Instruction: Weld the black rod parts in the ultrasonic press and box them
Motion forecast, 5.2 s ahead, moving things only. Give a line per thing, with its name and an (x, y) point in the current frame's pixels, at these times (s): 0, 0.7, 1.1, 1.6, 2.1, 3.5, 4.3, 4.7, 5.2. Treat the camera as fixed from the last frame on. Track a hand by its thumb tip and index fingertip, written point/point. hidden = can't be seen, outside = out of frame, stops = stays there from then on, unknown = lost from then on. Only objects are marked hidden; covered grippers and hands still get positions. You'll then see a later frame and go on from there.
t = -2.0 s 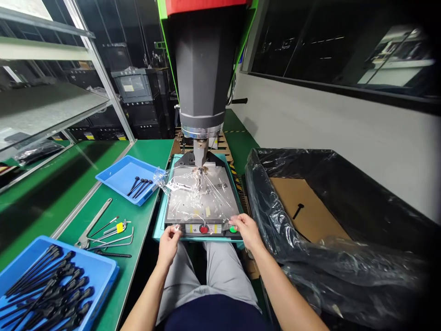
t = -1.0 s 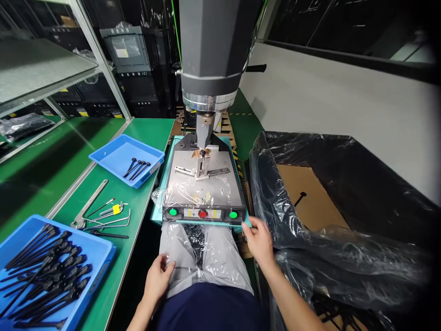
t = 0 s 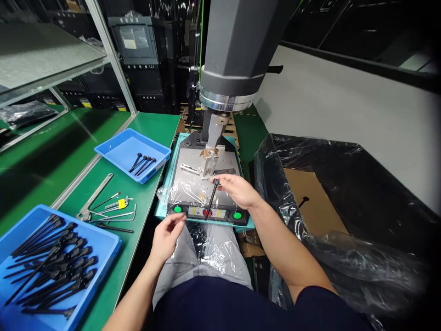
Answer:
black plastic rod with round head: (212, 197) (195, 213) (196, 215) (196, 214) (197, 214) (197, 212) (199, 212) (198, 212) (196, 214)
left hand: (183, 223)/(182, 216) (196, 207)/(188, 200) (197, 210)/(189, 202) (198, 209)/(192, 202) (198, 208)/(195, 200) (196, 204)/(195, 198) (198, 206)/(196, 196) (198, 207)/(195, 197) (198, 208)/(196, 200)
right hand: (220, 180)/(212, 179) (198, 223)/(194, 228) (196, 227)/(195, 233) (197, 227)/(196, 233) (197, 227)/(198, 233) (194, 230)/(199, 231) (194, 229)/(200, 232) (194, 228)/(198, 233) (191, 232)/(199, 233)

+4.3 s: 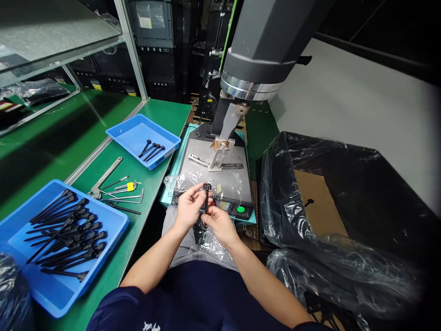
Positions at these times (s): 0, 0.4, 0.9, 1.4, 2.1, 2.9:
black plastic rod with round head: (207, 200) (206, 199) (203, 201) (204, 201) (204, 198) (200, 185)
left hand: (207, 193)/(204, 184) (207, 193)/(204, 185) (207, 194)/(205, 188) (206, 193)/(205, 187) (205, 189)/(203, 184) (201, 182)/(199, 179)
right hand: (201, 215)/(206, 218) (201, 213)/(204, 219) (198, 217)/(204, 219) (196, 218)/(204, 218) (195, 213)/(206, 215) (195, 203)/(200, 203)

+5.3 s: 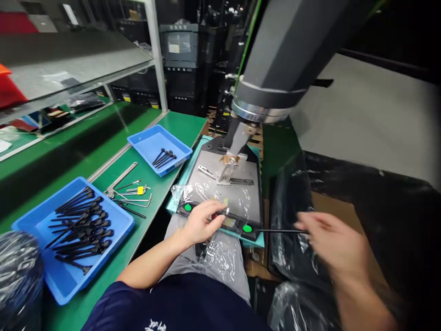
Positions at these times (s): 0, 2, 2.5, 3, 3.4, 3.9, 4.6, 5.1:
black plastic rod with round head: hidden hidden hidden (201, 238) (175, 236) (180, 231) (199, 211) (228, 189)
left hand: (223, 218)/(227, 210) outside outside outside (170, 247)/(175, 234) (178, 237)/(184, 225) (195, 216)/(199, 206) (230, 181)/(229, 179)

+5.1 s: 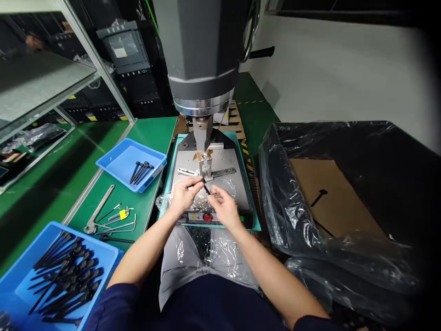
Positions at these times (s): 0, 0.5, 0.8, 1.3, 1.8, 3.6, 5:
clear plastic film sheet: (203, 230) (203, 230) (203, 230) (203, 230) (206, 222) (204, 172) (197, 175)
black plastic rod with round head: (207, 189) (204, 164) stops
left hand: (203, 183)/(203, 180) (204, 158)/(206, 155) (204, 156)/(206, 156) (202, 157)/(205, 154) (178, 196)/(177, 195) (173, 173)/(173, 166) (177, 218)/(168, 209)
right hand: (210, 197)/(211, 191) (231, 206)/(228, 205) (231, 207)/(227, 207) (231, 206)/(228, 207) (226, 185)/(227, 184) unknown

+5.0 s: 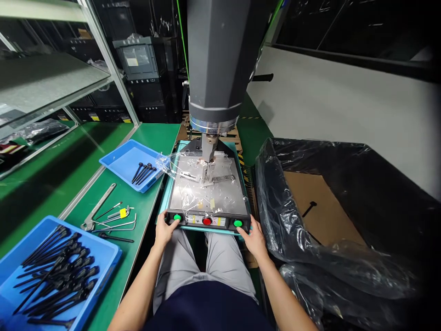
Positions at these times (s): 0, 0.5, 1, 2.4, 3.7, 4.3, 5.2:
clear plastic film sheet: (198, 179) (198, 179) (198, 179) (205, 193) (204, 230) stops
black plastic rod with round head: (206, 171) (206, 171) (206, 171) (206, 171) (208, 168) (213, 197) (197, 216)
left hand: (177, 219)/(168, 210) (177, 220)/(169, 210) (177, 221)/(168, 210) (183, 216)/(182, 214) (173, 253)/(166, 248) (176, 225)/(174, 219) (188, 206)/(186, 199)
right hand: (240, 226)/(248, 214) (240, 226)/(248, 214) (240, 225)/(248, 214) (233, 213)/(232, 213) (207, 161)/(206, 159) (216, 179)/(211, 178) (195, 220)/(190, 221)

